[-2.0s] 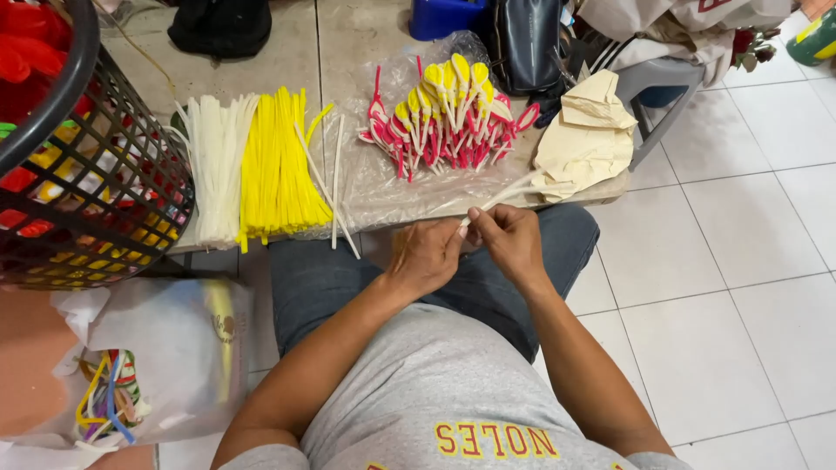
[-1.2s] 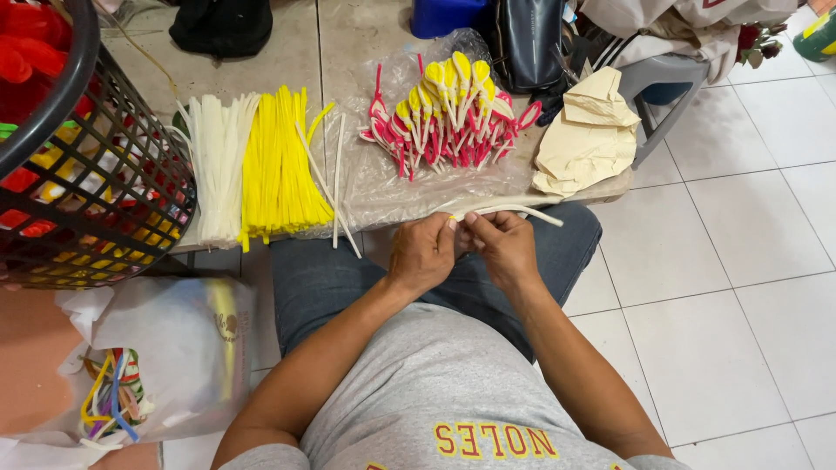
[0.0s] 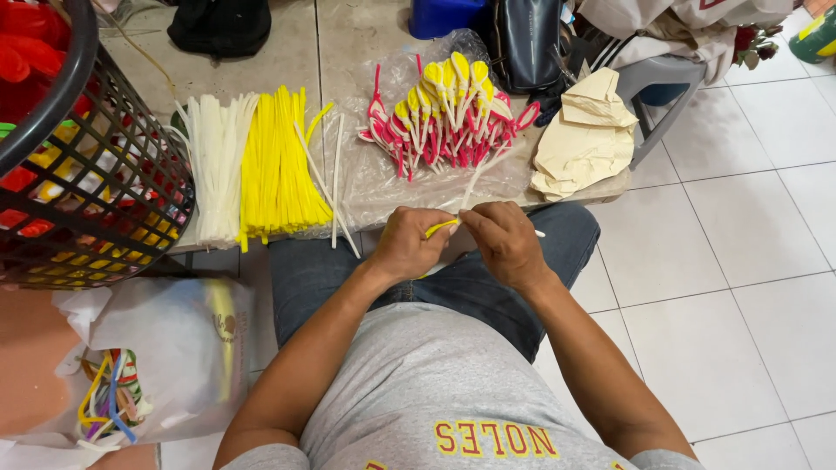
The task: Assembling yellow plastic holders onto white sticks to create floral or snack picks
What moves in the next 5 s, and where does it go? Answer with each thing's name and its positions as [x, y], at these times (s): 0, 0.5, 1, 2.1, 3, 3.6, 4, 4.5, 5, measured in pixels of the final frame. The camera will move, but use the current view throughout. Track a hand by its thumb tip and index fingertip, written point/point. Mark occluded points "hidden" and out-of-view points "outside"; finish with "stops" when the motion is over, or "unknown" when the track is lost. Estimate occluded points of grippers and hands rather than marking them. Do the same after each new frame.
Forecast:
left hand: [450, 228]/[462, 224] [450, 227]/[460, 224] [452, 226]/[462, 218] [468, 224]/[469, 220] [451, 218]/[452, 212] [450, 232]/[452, 219] [456, 242]/[453, 231] [445, 228]/[446, 224] [446, 224]/[450, 230]
right hand: [467, 219]/[462, 216] [459, 219]/[461, 221] [462, 224]/[460, 217] [464, 206]/[465, 207] [463, 224]/[465, 222] [457, 231]/[460, 229] [460, 230]/[461, 225] stops

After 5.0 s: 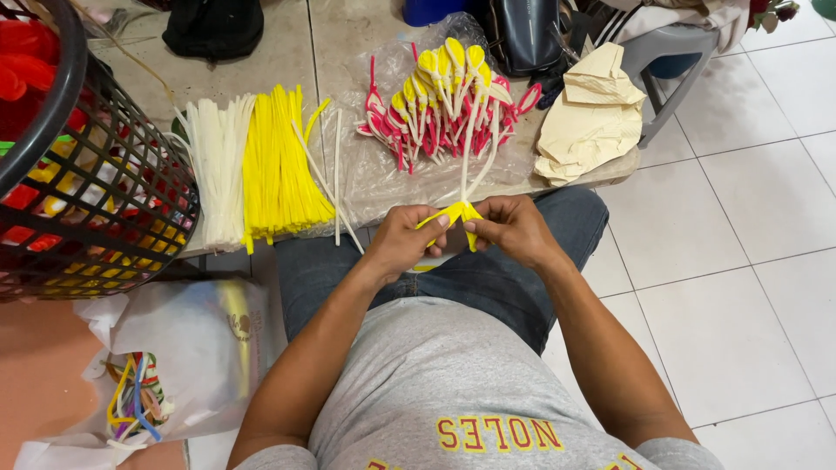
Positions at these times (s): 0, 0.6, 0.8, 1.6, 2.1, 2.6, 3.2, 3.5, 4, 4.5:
yellow and white pipe-cleaner petal: [460, 214] [463, 221] [461, 219] [458, 220] [470, 224] [467, 227] [464, 223] [465, 223] [468, 235] [467, 238]
left hand: [446, 217]/[451, 223] [450, 223]/[453, 233] [447, 220]/[452, 225] [467, 246]/[453, 211] [445, 241]/[447, 212] [455, 234]/[458, 227] [453, 222]/[459, 228] [455, 227]/[456, 230] [460, 234]/[463, 232] [454, 236]/[458, 240]
right hand: [465, 227]/[466, 223] [466, 227]/[464, 223] [466, 226]/[461, 222] [459, 226]/[466, 218] [472, 236]/[472, 232] [467, 216]/[470, 220] [464, 210]/[467, 216] [465, 208]/[469, 216] [462, 229]/[466, 231] [461, 226]/[465, 235]

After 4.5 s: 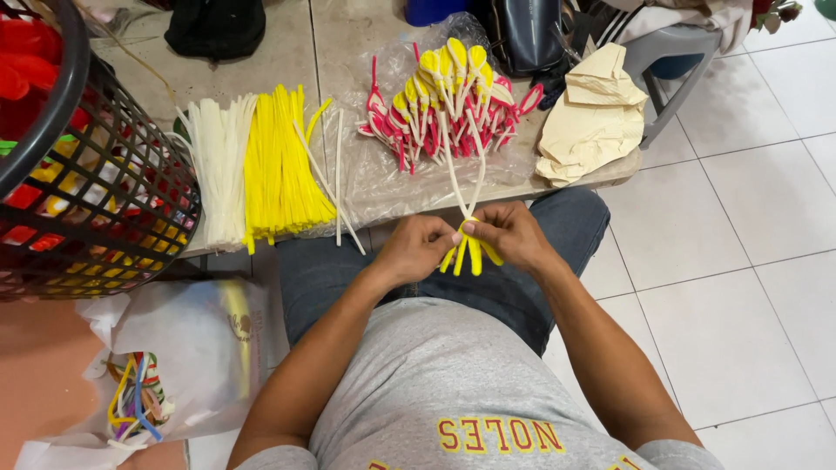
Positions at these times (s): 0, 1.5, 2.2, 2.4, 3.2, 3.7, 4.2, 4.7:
yellow and white pipe-cleaner petal: [468, 238] [465, 224] [470, 217] [471, 206] [469, 211] [473, 221] [461, 200] [461, 205]
left hand: [454, 236]/[458, 240] [466, 240]/[466, 239] [461, 228]/[467, 233] [454, 222]/[458, 227] [466, 226]/[470, 228] [464, 242]/[464, 250] [453, 220]/[457, 223] [454, 223]/[459, 227]
right hand: [461, 225]/[465, 235] [467, 206]/[469, 216] [477, 196]/[473, 211] [474, 214]/[475, 212] [465, 208]/[471, 211] [474, 199]/[471, 211] [471, 222]/[474, 216] [466, 217]/[465, 212]

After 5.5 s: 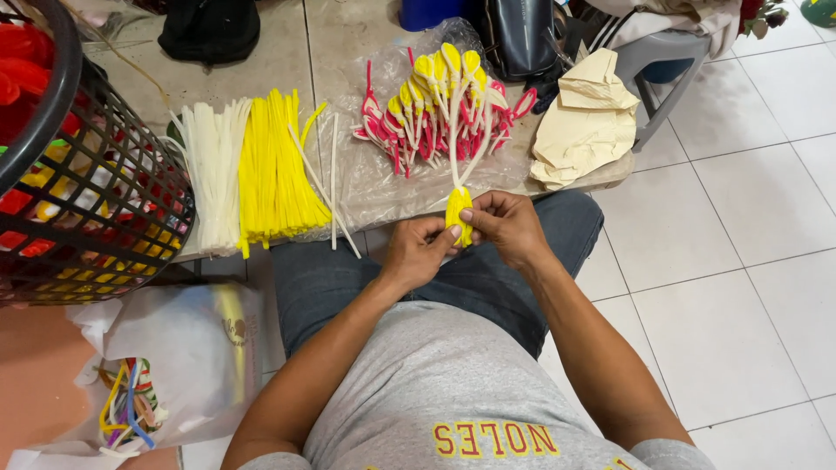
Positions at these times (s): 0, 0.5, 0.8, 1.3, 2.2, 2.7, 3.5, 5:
yellow and white pipe-cleaner petal: [458, 211] [442, 198] [438, 195] [436, 192] [445, 196] [442, 217] [454, 217] [446, 231]
left hand: [459, 228]/[463, 232] [447, 215]/[449, 225] [444, 212]/[447, 219] [444, 208]/[446, 215] [455, 208]/[451, 232] [439, 194]/[446, 201] [453, 208]/[457, 207] [458, 230]/[460, 231]
right hand: [461, 211]/[469, 211] [445, 215]/[447, 212] [450, 212]/[449, 210] [449, 218]/[446, 209] [448, 227]/[441, 241] [445, 237]/[441, 257] [443, 242]/[440, 263] [466, 234]/[458, 221]

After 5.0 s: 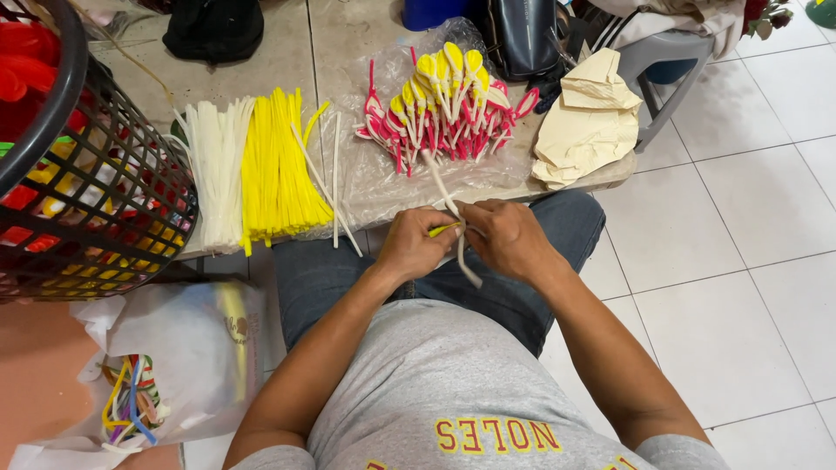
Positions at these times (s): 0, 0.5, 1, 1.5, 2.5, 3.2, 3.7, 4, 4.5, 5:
yellow and white pipe-cleaner petal: [448, 228] [436, 210] [437, 207] [438, 202] [446, 195] [443, 199] [445, 216] [452, 210] [461, 197] [461, 194]
left hand: [460, 228]/[462, 229] [446, 196]/[448, 201] [437, 189]/[440, 189] [440, 185]/[437, 182] [445, 177]/[465, 190] [449, 186]/[464, 188] [432, 193]/[429, 179] [442, 194]/[445, 190] [456, 203]/[449, 187] [457, 202]/[447, 195]
right hand: [467, 232]/[460, 219] [466, 204]/[451, 187] [444, 209]/[433, 214] [437, 217]/[433, 219] [442, 213]/[437, 223] [441, 214]/[435, 230] [450, 226]/[455, 248] [455, 222]/[455, 246] [463, 210]/[455, 229] [460, 206]/[458, 228]

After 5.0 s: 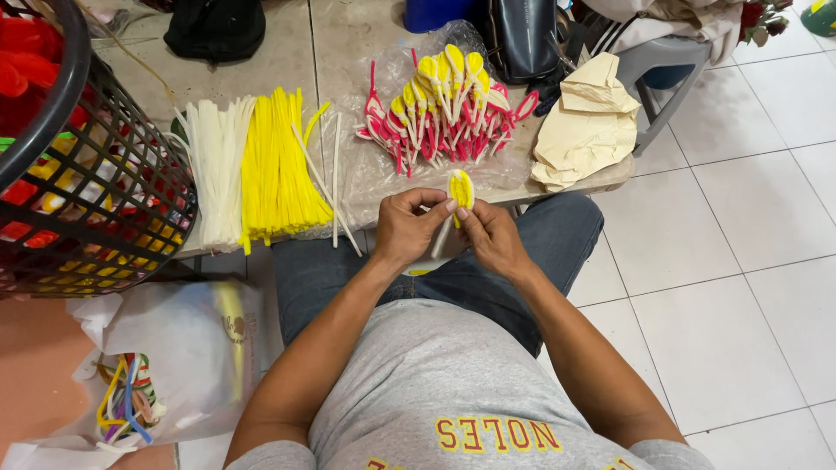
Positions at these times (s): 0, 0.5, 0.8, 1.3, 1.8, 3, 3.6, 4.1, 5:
yellow and white pipe-cleaner petal: [461, 195] [460, 194] [449, 210] [448, 213] [454, 211] [447, 205] [443, 213] [443, 219] [454, 211]
left hand: [456, 202]/[447, 195] [454, 200]/[445, 196] [448, 187]/[448, 191] [448, 201]/[449, 188] [452, 202]/[455, 198] [441, 186]/[441, 193] [433, 185]/[438, 202] [443, 212]/[449, 191] [443, 215]/[447, 210]
right hand: [459, 206]/[457, 228] [452, 211]/[443, 227] [449, 225]/[447, 249] [450, 228]/[448, 251] [450, 226]/[450, 250] [452, 219]/[454, 242] [455, 222]/[452, 246] [452, 229]/[458, 252] [474, 230]/[471, 226]

